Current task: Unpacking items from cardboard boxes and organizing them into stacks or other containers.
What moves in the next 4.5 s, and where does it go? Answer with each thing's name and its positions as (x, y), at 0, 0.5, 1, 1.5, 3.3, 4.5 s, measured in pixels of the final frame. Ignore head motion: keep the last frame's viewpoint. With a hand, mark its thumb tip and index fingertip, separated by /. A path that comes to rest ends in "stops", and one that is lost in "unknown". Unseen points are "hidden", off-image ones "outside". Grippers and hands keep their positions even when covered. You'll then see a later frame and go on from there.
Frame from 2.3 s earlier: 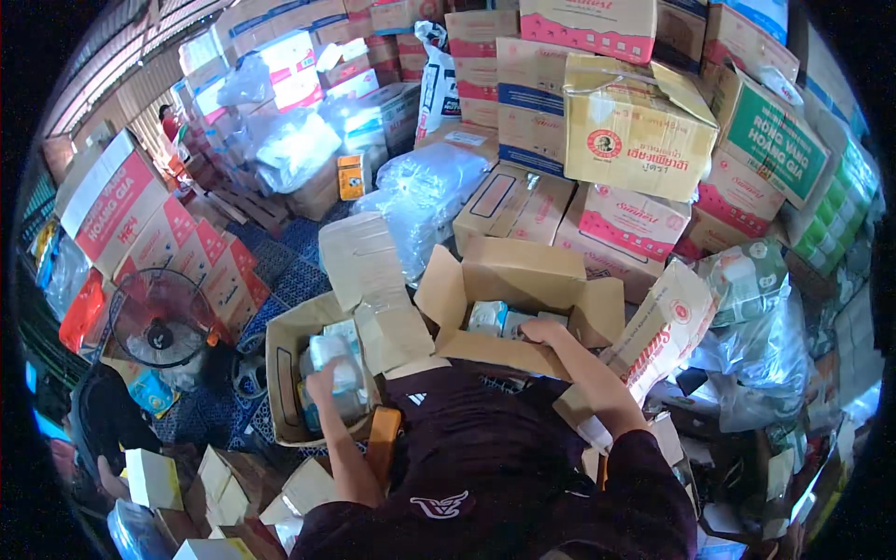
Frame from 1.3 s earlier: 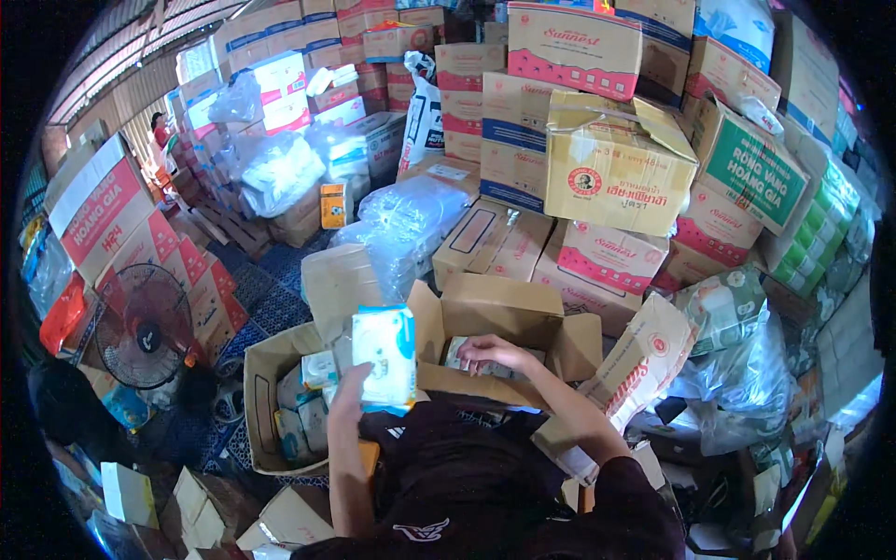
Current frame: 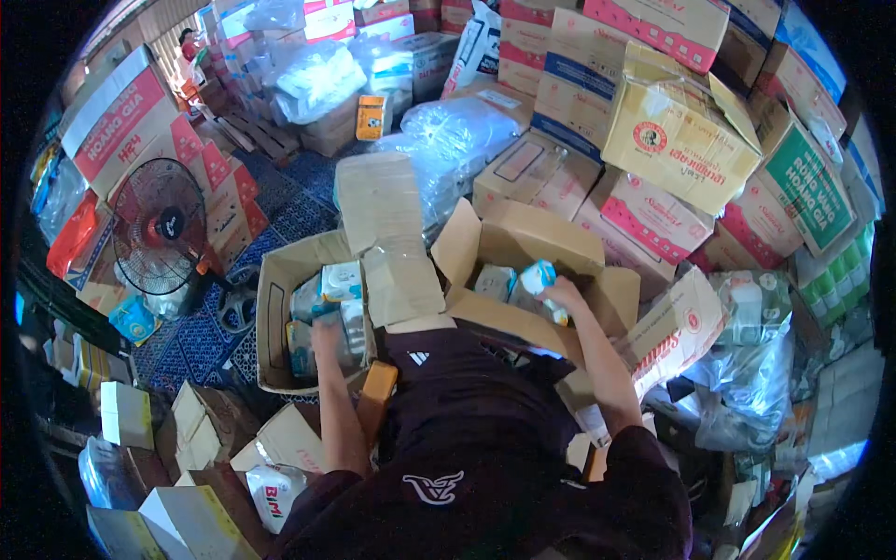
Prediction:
white and blue wipes pack: (538, 290) (556, 294) (558, 301) hidden hidden hidden
white and blue wipes pack: (301, 347) (301, 347) (301, 347) (316, 343) (517, 267) (525, 287)
left hand: (337, 321)/(326, 326) (358, 329)/(351, 336) (359, 337)/(354, 338) (321, 326)/(300, 321) (483, 290)/(474, 284) (377, 256)/(370, 255)
right hand: (539, 298)/(550, 291) (564, 295)/(568, 286) (548, 303)/(547, 294) (551, 300)/(548, 300) (519, 270)/(519, 274) (529, 305)/(530, 303)

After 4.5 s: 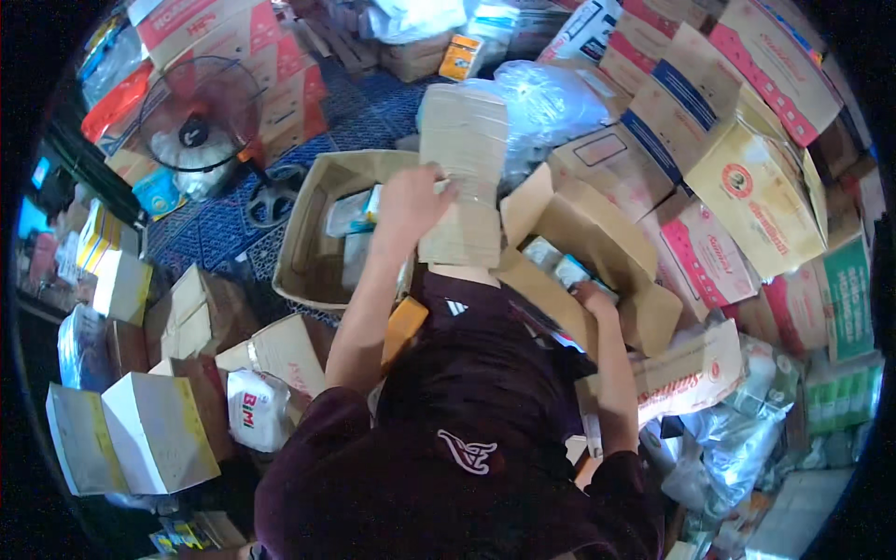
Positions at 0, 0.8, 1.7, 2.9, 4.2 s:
left hand: (449, 190)/(440, 186) (386, 223)/(367, 210) (367, 218)/(371, 214) (368, 222)/(368, 225) (386, 207)/(389, 220)

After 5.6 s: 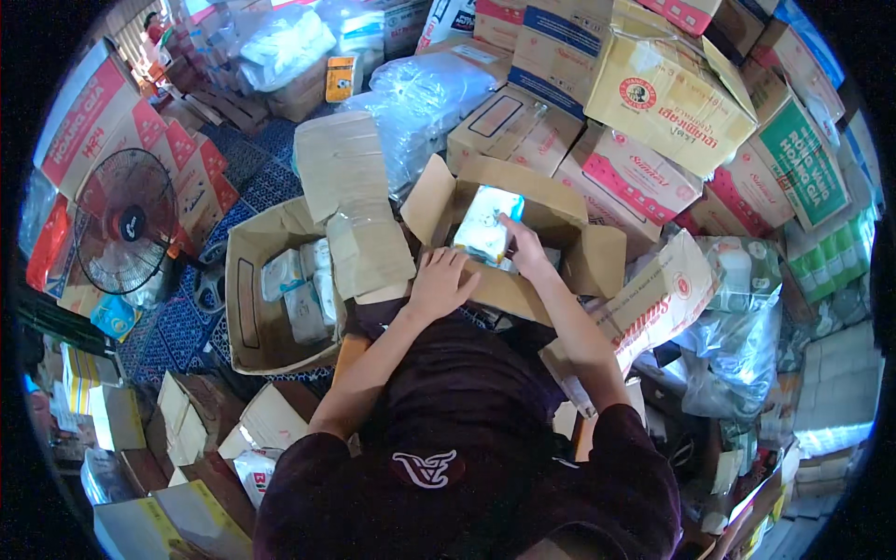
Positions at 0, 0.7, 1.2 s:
white and blue wipes pack: (489, 224) (494, 247) (475, 235)
left hand: (476, 277)/(466, 259) (462, 290)/(467, 262) (456, 262)/(470, 262)
right hand: (503, 224)/(499, 225) (493, 257)/(496, 250) (495, 255)/(493, 245)

